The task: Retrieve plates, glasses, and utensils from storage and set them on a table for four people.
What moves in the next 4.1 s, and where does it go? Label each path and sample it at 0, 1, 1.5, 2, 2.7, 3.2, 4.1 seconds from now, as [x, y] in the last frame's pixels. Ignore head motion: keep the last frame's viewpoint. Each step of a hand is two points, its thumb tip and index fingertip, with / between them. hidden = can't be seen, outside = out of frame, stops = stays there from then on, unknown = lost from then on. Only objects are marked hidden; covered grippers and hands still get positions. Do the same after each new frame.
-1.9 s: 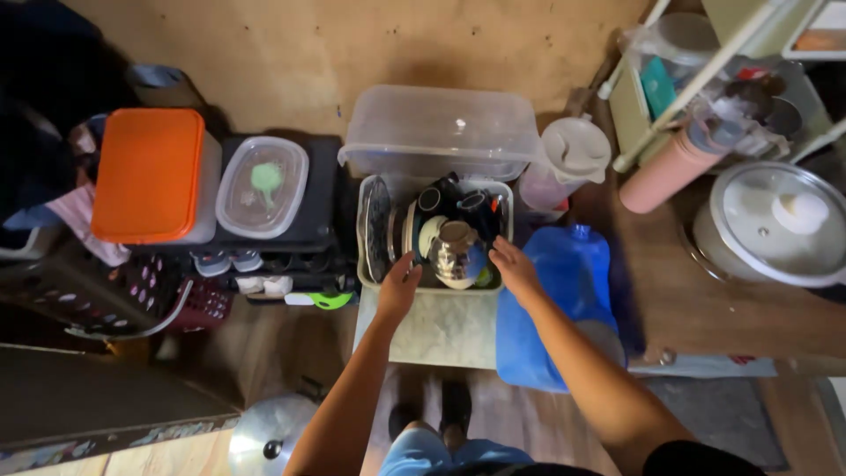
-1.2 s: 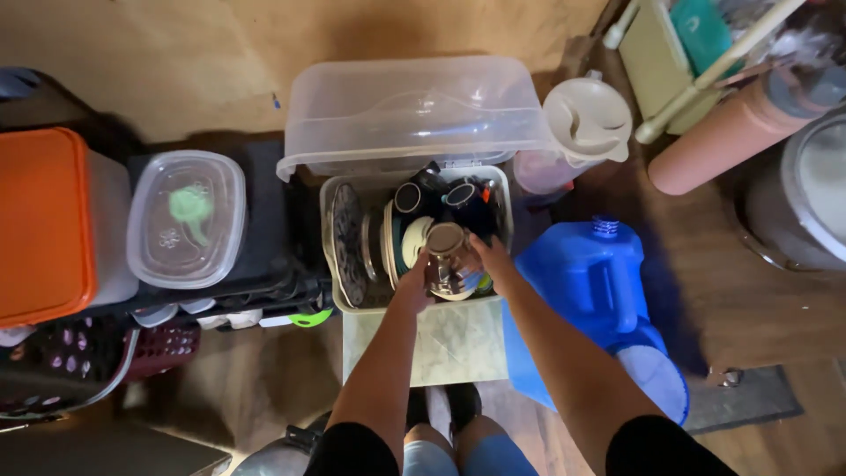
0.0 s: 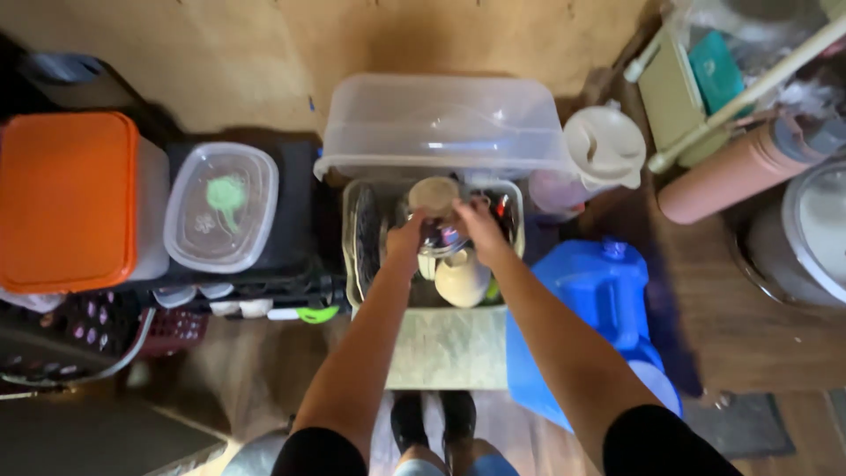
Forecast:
shiny steel bowl: [439, 214] [404, 196] stops
beige bowl: [461, 280] [461, 280] [460, 263] [459, 266] [422, 260] [389, 249] [401, 256]
left hand: [424, 211]/[425, 226] [424, 251]/[409, 254] [448, 257]/[449, 268] [447, 255]/[448, 270] [420, 281]/[419, 280] [392, 271]/[390, 269] [446, 284]/[445, 271]
right hand: [462, 200]/[461, 198] [491, 234]/[498, 229] [466, 264]/[476, 271] [463, 255]/[480, 253] [433, 270]/[449, 239] [391, 264]/[400, 229] [482, 269]/[493, 244]

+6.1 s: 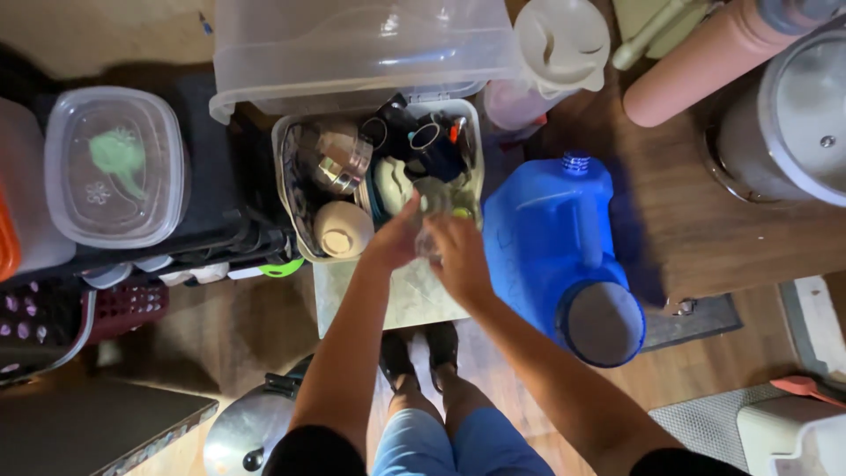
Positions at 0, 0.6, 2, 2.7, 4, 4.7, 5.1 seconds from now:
smooth clear drinking glass: [430, 218] [386, 216] [746, 420] outside outside outside outside
left hand: [430, 236]/[428, 224] [411, 239]/[369, 199] outside/[752, 387] outside outside outside outside
right hand: [433, 253]/[432, 217] [455, 228]/[461, 194] outside outside outside outside outside

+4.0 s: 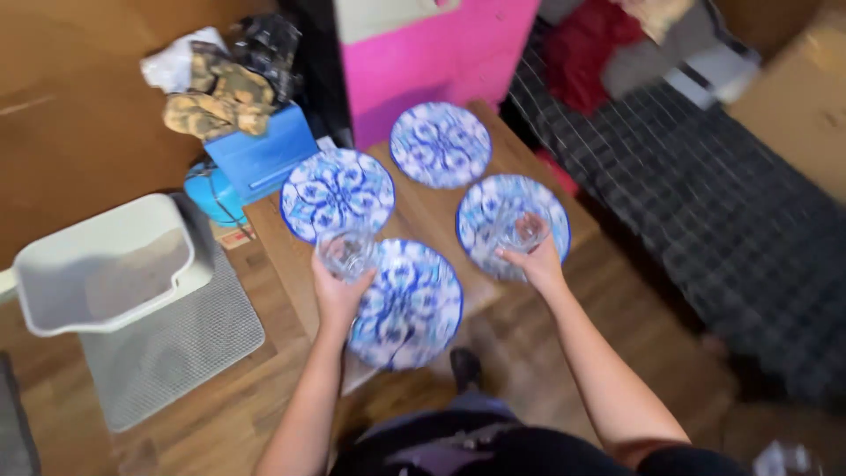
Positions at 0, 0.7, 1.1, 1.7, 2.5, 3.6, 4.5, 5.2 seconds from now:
smooth clear drinking glass: [346, 253] [296, 239] [299, 235] [307, 236] [305, 246] [303, 240] hidden hidden
tall smooth clear drinking glass: [518, 235] [528, 127] [525, 121] [521, 125] [513, 128] [515, 143] hidden hidden
left hand: [376, 272]/[329, 242] [325, 242]/[275, 238] [327, 238]/[280, 233] [334, 240]/[286, 236] [333, 247]/[283, 249] [325, 337]/[286, 339] outside outside
right hand: [499, 252]/[525, 216] [513, 151]/[535, 125] [510, 149]/[531, 124] [508, 153]/[526, 125] [502, 158]/[518, 126] [514, 209]/[526, 183] outside outside

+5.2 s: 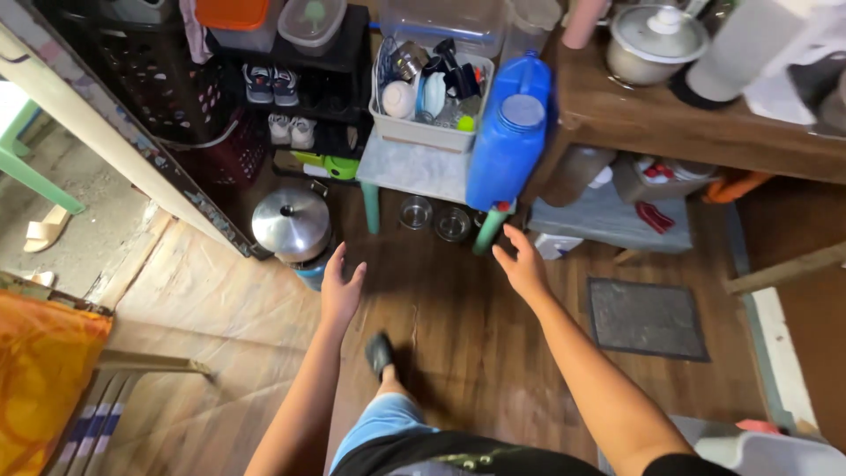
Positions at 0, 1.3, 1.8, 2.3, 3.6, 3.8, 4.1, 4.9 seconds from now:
textured clear glass tumbler: hidden [430, 125] [427, 100] [390, 114] [385, 135] [389, 137] [392, 122] [374, 77]
left hand: [363, 266]/[341, 245] [400, 122]/[394, 111] [411, 116]/[412, 130] [391, 103]/[387, 106] [390, 130]/[381, 127] [392, 130]/[383, 128] [397, 114]/[387, 112] [381, 73]/[371, 66]
right hand: [495, 249]/[506, 227] [406, 133]/[419, 120] [424, 107]/[435, 95] [444, 119]/[448, 116] [433, 113]/[429, 98] [435, 108]/[431, 98] [434, 103]/[430, 84] [441, 74]/[439, 82]

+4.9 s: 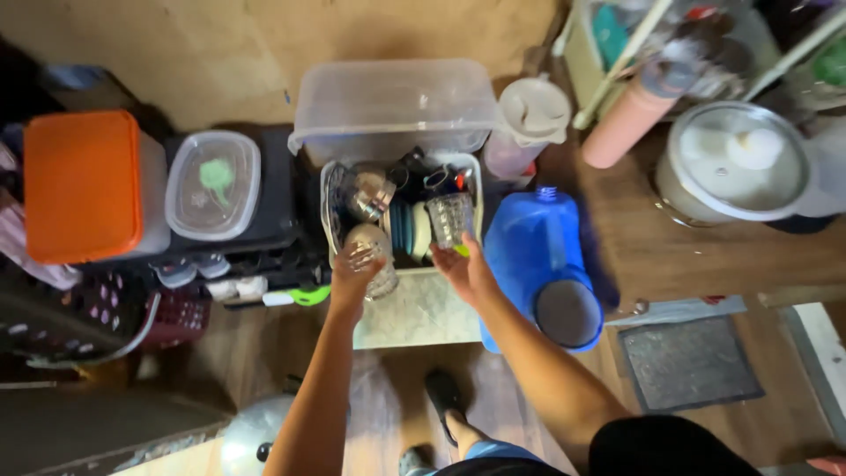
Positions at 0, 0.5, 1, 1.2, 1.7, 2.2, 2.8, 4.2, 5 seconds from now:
textured clear glass tumbler: [373, 266] outside hidden hidden hidden hidden hidden hidden hidden
textured clear glass tumbler: [451, 221] [547, 332] outside hidden hidden hidden hidden hidden hidden
left hand: [383, 263]/[363, 244] [432, 315]/[412, 258] outside outside outside unknown
right hand: [464, 237]/[459, 237] [532, 364]/[543, 302] outside outside unknown

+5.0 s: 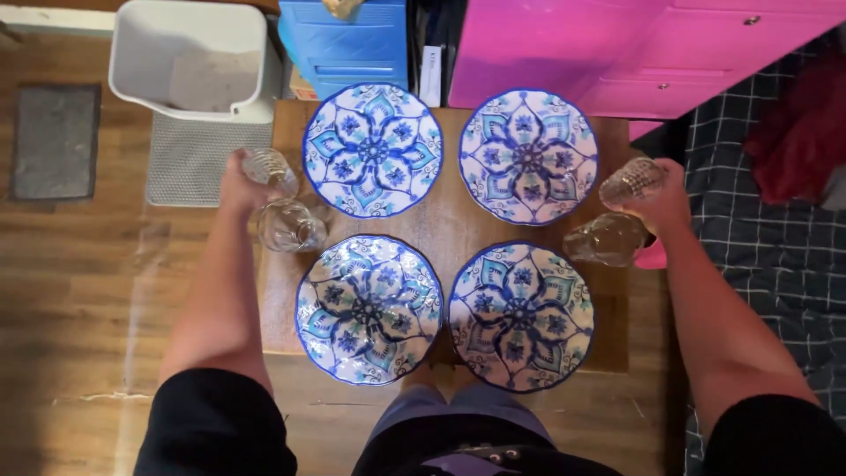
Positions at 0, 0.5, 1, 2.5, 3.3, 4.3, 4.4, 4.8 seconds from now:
smooth clear drinking glass: [291, 227] [291, 227] [291, 227] [322, 195] [285, 225] [278, 248] stops
tall smooth clear drinking glass: [605, 239] [605, 239] [605, 239] [588, 207] [612, 227] [592, 243] stops
textured clear glass tumbler: [268, 173] [283, 189] [301, 176] [301, 176] [301, 176] [306, 192] [303, 194] [290, 205]
textured clear glass tumbler: [632, 184] [606, 190] [609, 172] [609, 172] [609, 172] [577, 193] [572, 193] [569, 195]
left hand: [281, 193]/[243, 154] [282, 204]/[250, 166] [216, 226]/[207, 219] [342, 206]/[281, 164] [304, 240]/[233, 197] [310, 206]/[296, 164] [310, 208]/[295, 165] [300, 208]/[258, 148]
right hand: [613, 203]/[653, 163] [602, 203]/[625, 164] [638, 216]/[652, 209] [577, 211]/[624, 160] [603, 242]/[641, 185] [577, 210]/[575, 173] [572, 211]/[569, 174] [563, 214]/[571, 158]

